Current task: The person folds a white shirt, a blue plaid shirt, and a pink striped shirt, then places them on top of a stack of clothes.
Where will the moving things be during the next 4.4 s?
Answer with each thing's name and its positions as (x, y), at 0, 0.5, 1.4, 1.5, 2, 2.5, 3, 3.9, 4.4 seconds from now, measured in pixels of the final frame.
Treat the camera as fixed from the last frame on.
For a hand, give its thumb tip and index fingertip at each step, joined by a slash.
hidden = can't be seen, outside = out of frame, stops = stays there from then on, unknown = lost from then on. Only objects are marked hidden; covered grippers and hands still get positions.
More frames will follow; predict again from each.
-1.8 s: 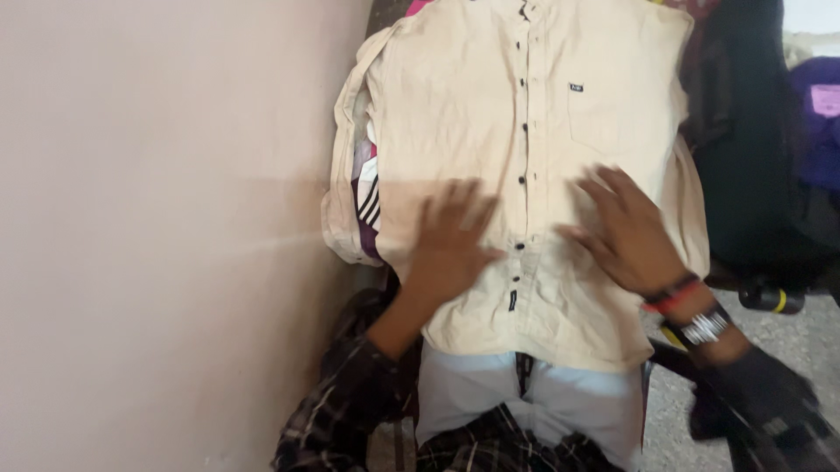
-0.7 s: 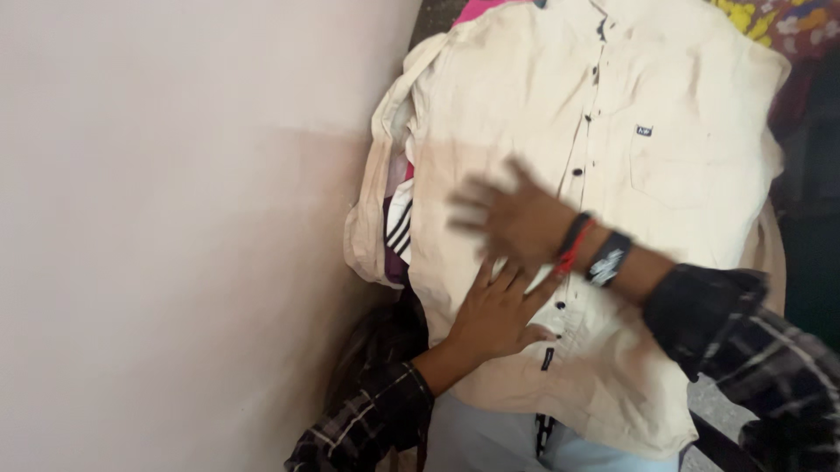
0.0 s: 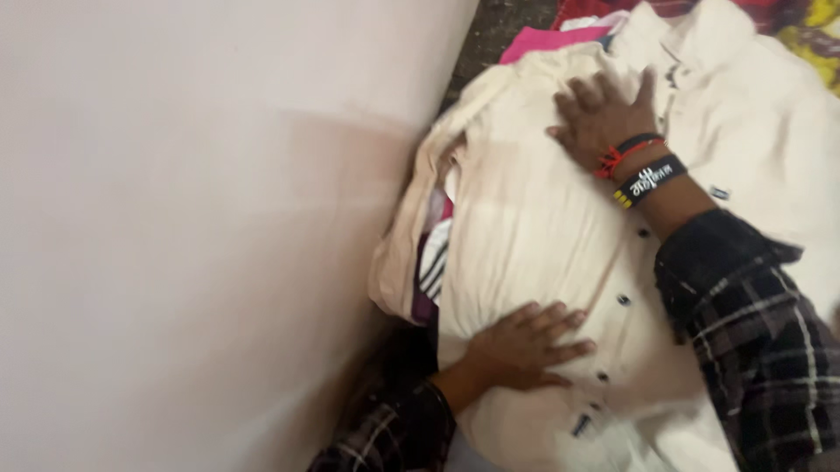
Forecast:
cream button-up shirt: (630, 256) (630, 256) (630, 256) (630, 256) (626, 251) (650, 265) (691, 341) (665, 219) (673, 221)
left hand: (572, 383)/(591, 340) (608, 391)/(637, 350) (616, 397)/(656, 383) (614, 398)/(660, 386) (476, 314)/(466, 308) (457, 341)/(457, 329) (403, 336)/(426, 308) (518, 272)/(499, 233) (516, 270)/(498, 232)
right hand: (547, 138)/(552, 97) (660, 445)/(652, 377) (694, 162)/(722, 126) (697, 211)/(722, 168) (742, 445)/(764, 420) (802, 466)/(778, 440) outside (774, 433)/(803, 411) outside

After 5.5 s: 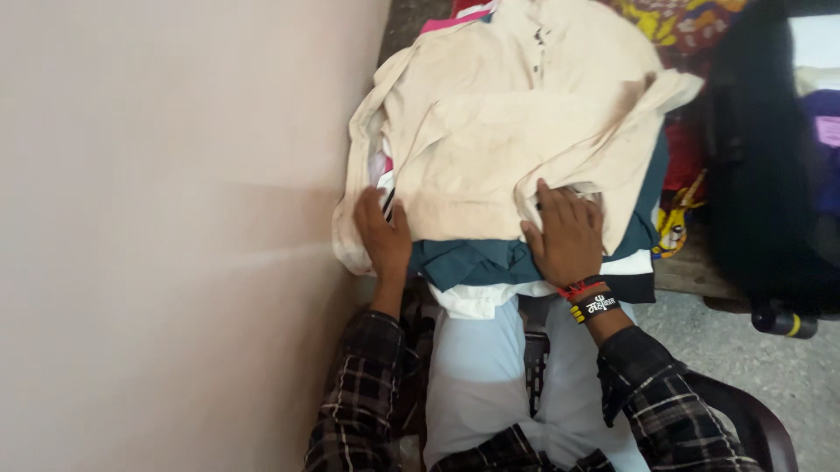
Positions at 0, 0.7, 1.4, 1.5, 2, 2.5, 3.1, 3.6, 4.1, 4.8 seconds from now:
left hand: (400, 204)/(384, 189) (341, 170)/(338, 171) (525, 188)/(518, 162) (518, 197)/(510, 167) (481, 281)/(493, 223) (467, 224)/(483, 205) (483, 271)/(484, 228) (508, 233)/(507, 190) (558, 217)/(559, 175) (533, 220)/(534, 185)
right hand: (524, 222)/(543, 181) (526, 223)/(545, 185) (529, 234)/(548, 204) (527, 242)/(548, 204) (578, 272)/(628, 233) (584, 297)/(623, 237) (576, 301)/(613, 249) (529, 253)/(551, 201) (560, 333)/(551, 269) outside

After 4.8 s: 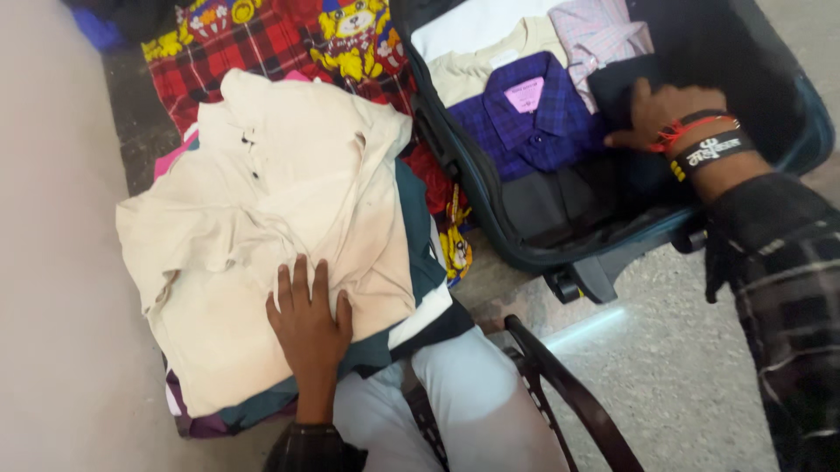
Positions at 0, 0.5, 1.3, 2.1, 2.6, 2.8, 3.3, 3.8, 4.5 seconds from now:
blue-purple plaid shirt: (532, 118) (522, 113) (508, 75) (248, 270) (234, 312) (220, 335) (256, 327) (236, 358) (276, 431)
left hand: (342, 292)/(321, 261) (341, 293)/(321, 261) (471, 283)/(464, 243) (225, 290)/(262, 249) (267, 291)/(263, 265) (239, 294)/(230, 270) (219, 287)/(205, 280) (211, 317)/(221, 300) (320, 433)/(323, 419)
right hand: (602, 140)/(643, 90) (540, 186)/(517, 114) (526, 81)/(529, 58) (328, 304)/(289, 226) (327, 328)/(291, 270) (334, 288)/(311, 229) (370, 202)/(371, 180) (383, 217)/(371, 189) (457, 344)/(438, 331)

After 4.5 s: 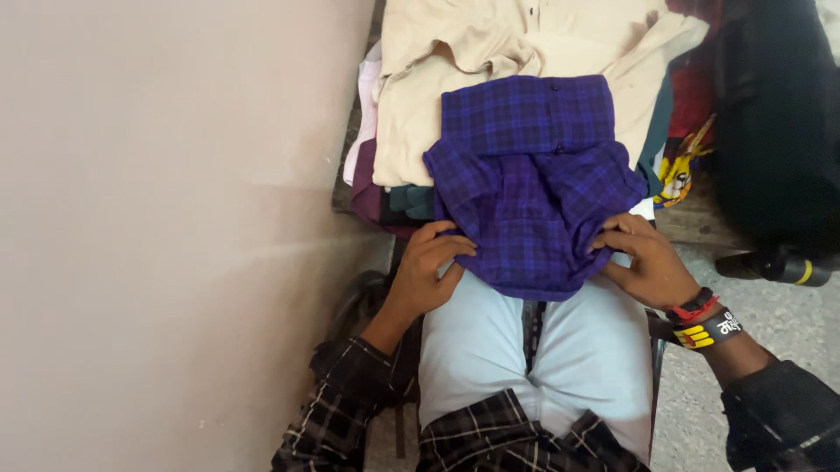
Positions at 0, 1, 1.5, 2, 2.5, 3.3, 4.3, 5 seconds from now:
blue-purple plaid shirt: (532, 184) (525, 165) (526, 177) (526, 175) (536, 212) (534, 190) (531, 154) (526, 149)
left hand: (457, 263)/(469, 251) (490, 271)/(498, 243) (448, 237)/(439, 225) (455, 221)/(465, 218) (467, 276)/(459, 261) (456, 101)/(447, 75) (492, 57)/(487, 7) (489, 95)/(479, 42)
right hand: (602, 267)/(593, 246) (580, 306)/(566, 227) (595, 259)/(609, 247) (601, 230)/(602, 224) (617, 266)/(622, 259) (637, 80)/(664, 44) (589, 61)/(608, 8) (591, 85)/(615, 27)

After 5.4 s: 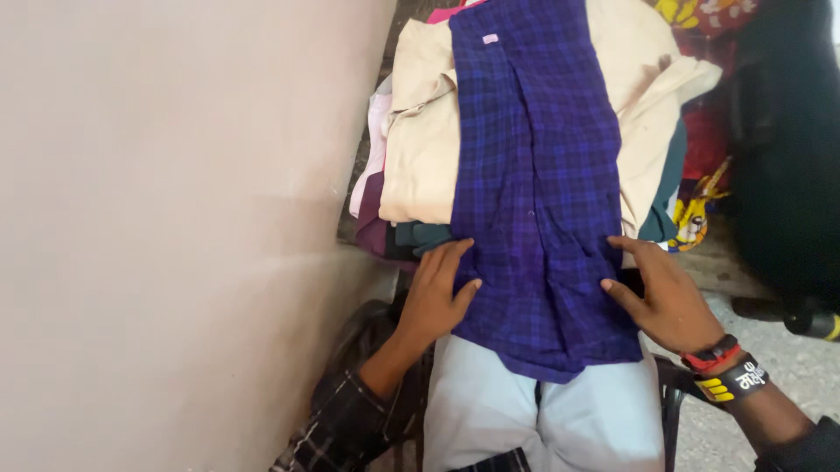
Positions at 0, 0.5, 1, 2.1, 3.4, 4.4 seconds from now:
blue-purple plaid shirt: (538, 190) (548, 187) (549, 201) (560, 180) stops
left hand: (477, 278)/(468, 236) (511, 223)/(504, 190) (573, 74)/(544, 58) (542, 225)/(546, 198) (500, 276)/(496, 221) (498, 278)/(503, 229)
right hand: (604, 281)/(612, 238) (600, 308)/(604, 290) (630, 378)/(645, 366) (645, 306)/(660, 261) (697, 271)/(709, 273) (682, 280)/(696, 279)

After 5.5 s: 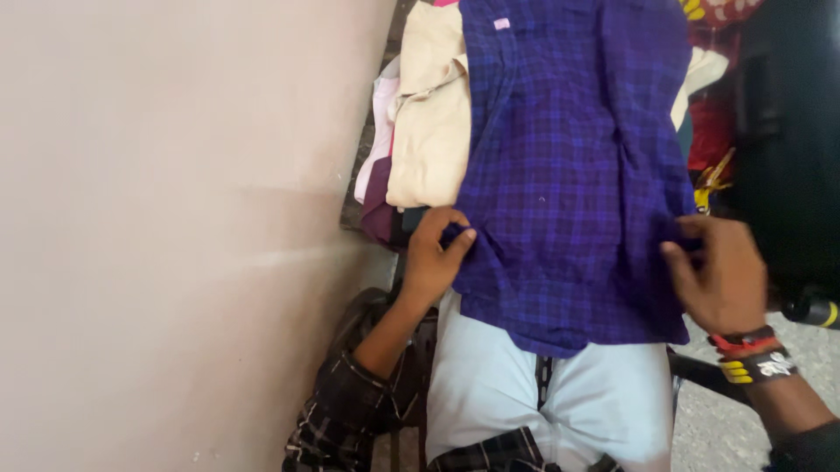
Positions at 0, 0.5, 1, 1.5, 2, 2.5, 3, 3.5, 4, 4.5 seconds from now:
blue-purple plaid shirt: (575, 170) (583, 154) (560, 155) (544, 167) (540, 171) (543, 167) (544, 167) (560, 162) (558, 171) (552, 173)
left hand: (472, 234)/(464, 224) (502, 239)/(503, 227) (397, 251)/(394, 244) (467, 326)/(481, 296) (473, 318)/(486, 291) (479, 299)/(483, 282) (481, 297)/(490, 287) (548, 300)/(537, 294) (552, 302)/(532, 282) (549, 316)/(536, 287)
right hand: (659, 248)/(684, 221) (507, 82)/(516, 75) (446, 160)/(435, 127) (619, 327)/(620, 291) (618, 312)/(617, 290) (627, 299)/(623, 271) (622, 303)/(622, 272) (600, 307)/(608, 253) (593, 336)/(591, 283) (601, 323)/(592, 276)

